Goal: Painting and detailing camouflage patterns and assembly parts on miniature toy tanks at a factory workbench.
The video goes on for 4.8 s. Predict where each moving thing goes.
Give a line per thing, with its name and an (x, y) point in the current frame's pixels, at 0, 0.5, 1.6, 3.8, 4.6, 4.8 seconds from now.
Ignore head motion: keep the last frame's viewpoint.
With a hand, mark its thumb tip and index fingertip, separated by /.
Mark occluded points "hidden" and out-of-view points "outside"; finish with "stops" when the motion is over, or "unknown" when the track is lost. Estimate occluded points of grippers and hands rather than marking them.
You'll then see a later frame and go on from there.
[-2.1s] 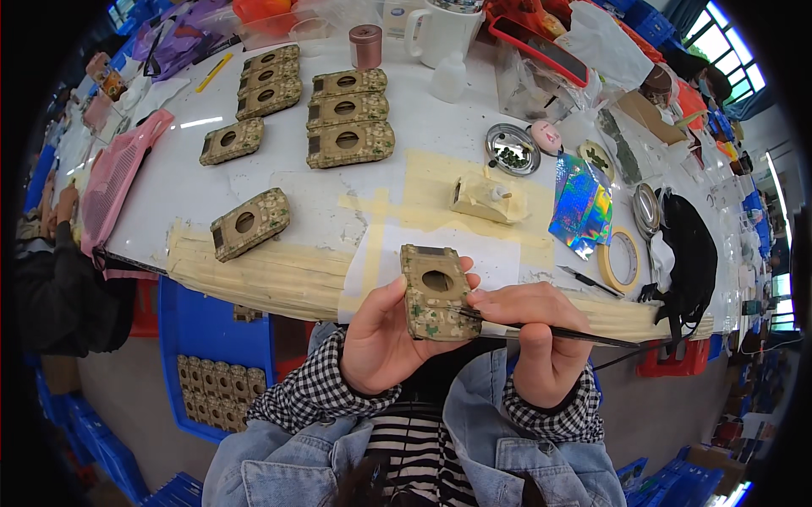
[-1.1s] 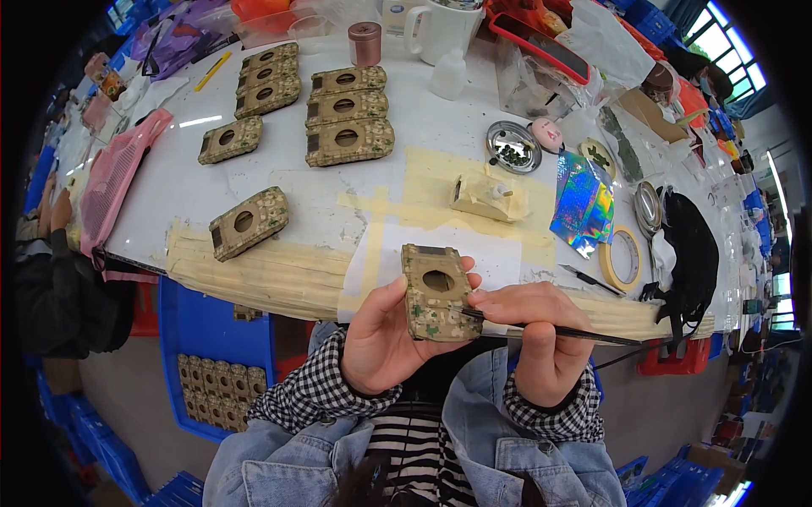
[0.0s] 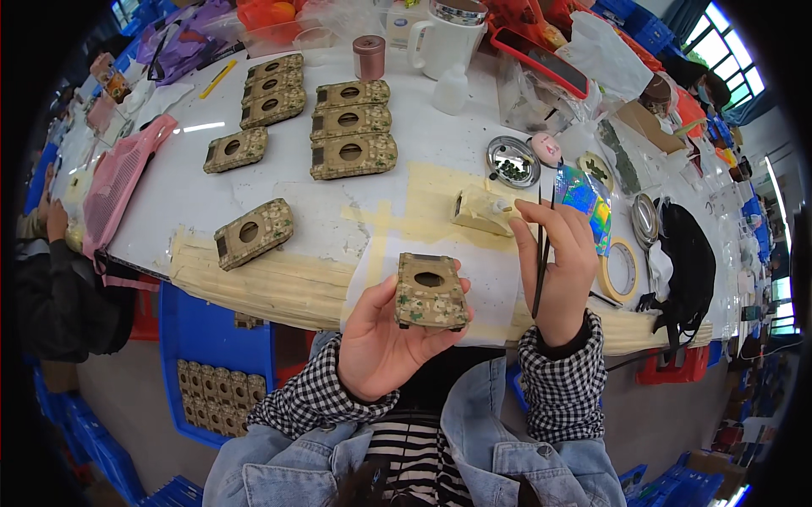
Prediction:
black tweezers: (543, 251) (559, 246) (533, 298) (557, 326) stops
thin glue applicator stick: (510, 208) (523, 212) (472, 293) (509, 208) stops
right hand: (518, 224)/(530, 208) (534, 219)/(547, 210) (489, 281)/(490, 274) (530, 311)/(526, 309) stops

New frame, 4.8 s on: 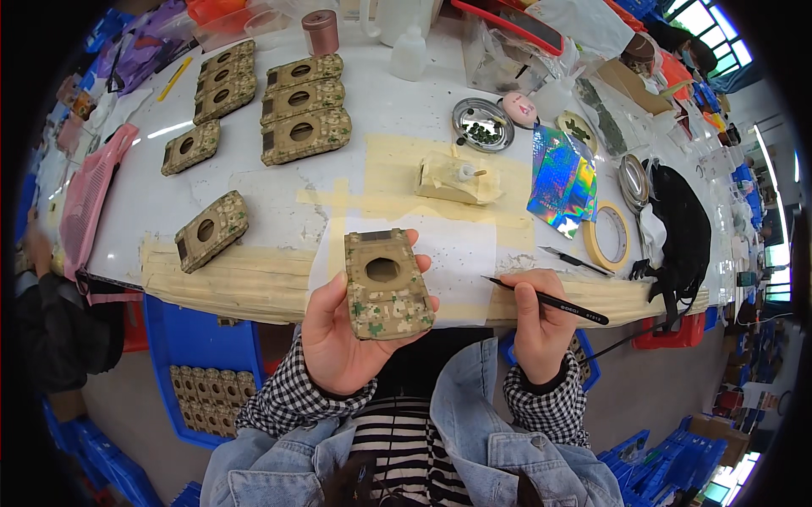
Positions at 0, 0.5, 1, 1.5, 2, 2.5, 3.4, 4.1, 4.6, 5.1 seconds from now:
black tweezers: (547, 299) (570, 310) (549, 312) (544, 311) (543, 309) (542, 307) hidden (537, 308) (541, 302) (535, 211)
right hand: (518, 283)/(510, 280) (531, 303)/(516, 289) (472, 324)/(462, 298) (466, 324)/(456, 297) (467, 323)/(457, 296) (469, 316)/(458, 294) unknown

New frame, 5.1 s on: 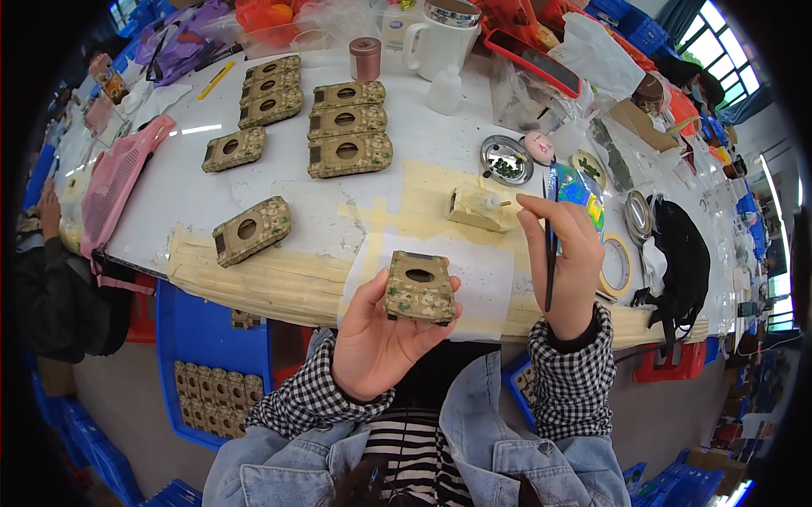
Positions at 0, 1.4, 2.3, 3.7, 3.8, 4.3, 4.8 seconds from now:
camouflage toy tank hull: (420, 286) (425, 299) (356, 278) (339, 269) (339, 269) hidden hidden
black tweezers: (551, 238) (520, 291) (556, 217) (492, 282) stops
thin glue applicator stick: (505, 204) (453, 298) (517, 191) (502, 199) stops
left hand: (375, 270)/(439, 259) (387, 278)/(449, 274) (315, 260)/(389, 232) (296, 250)/(373, 225) (295, 250)/(373, 226) unknown
right hand: (528, 217)/(532, 203) (478, 287)/(472, 280) (532, 189)/(538, 187) (462, 286)/(456, 282) stops

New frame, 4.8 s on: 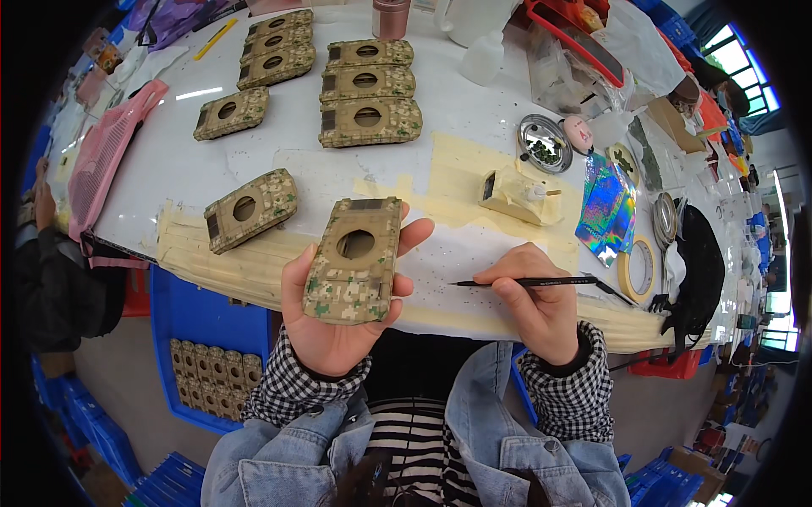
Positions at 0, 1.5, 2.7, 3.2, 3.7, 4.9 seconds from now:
black tweezers: (524, 281) (583, 343) (579, 339) stops
right hand: (493, 283)/(485, 278) (512, 360)/(504, 328) (508, 358)/(500, 328) (505, 363)/(498, 327) (507, 357)/(497, 325) (508, 354)/(498, 322)

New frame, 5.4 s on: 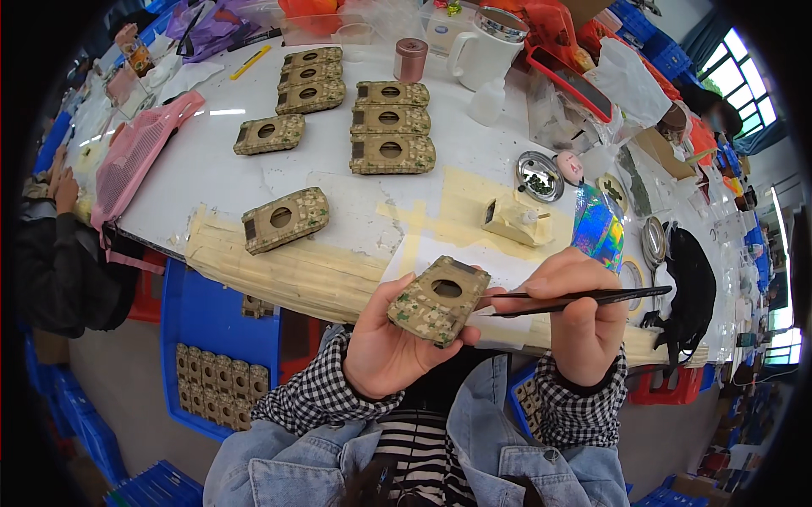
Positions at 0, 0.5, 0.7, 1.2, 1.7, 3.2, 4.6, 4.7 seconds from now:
camouflage toy tank hull: (439, 299) (325, 297) (298, 284) (277, 254) (276, 234) stops
black tweezers: (577, 299) (637, 316) (633, 320) (597, 334) (559, 363) (503, 382) stops
camouflage toy tank hull: (285, 219) (285, 219) (285, 219) (279, 206) (288, 190) stops
left hand: (402, 273)/(468, 267) (317, 328)/(297, 243) (309, 315)/(267, 252) (271, 287)/(257, 227) (324, 339)/(306, 286) (505, 361)/(506, 394) (507, 367)/(497, 392) (507, 366)/(498, 392)
right hand: (572, 306)/(532, 285) (646, 317)/(622, 293) (639, 318)/(616, 299) (597, 333)/(581, 326) (529, 360)/(535, 343) (567, 371)/(563, 343) (559, 369)/(555, 343) (560, 367)/(555, 340)

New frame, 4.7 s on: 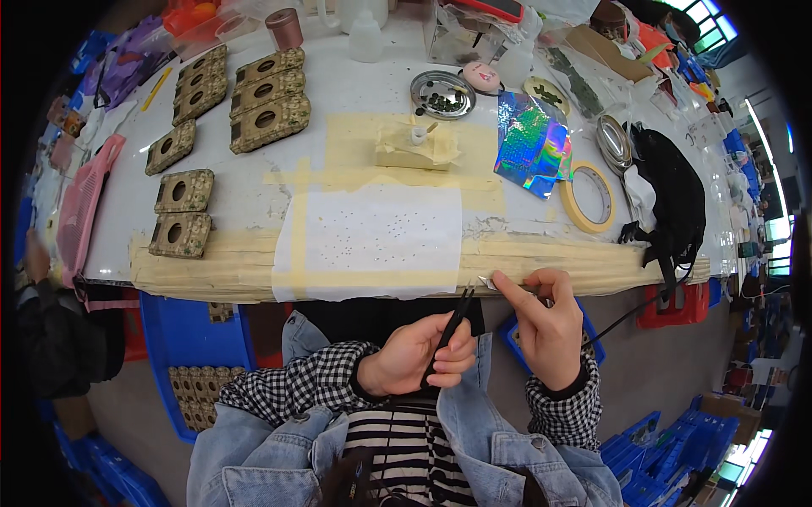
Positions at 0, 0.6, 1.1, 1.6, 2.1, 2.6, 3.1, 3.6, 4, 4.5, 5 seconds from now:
black tweezers: (447, 337) (455, 343) (455, 339) (454, 338) (453, 337) (461, 324) (464, 324) (466, 322) (468, 322) (457, 328) (452, 337)
left hand: (457, 315)/(447, 347) (461, 306)/(484, 356) (457, 302)/(481, 349) unknown

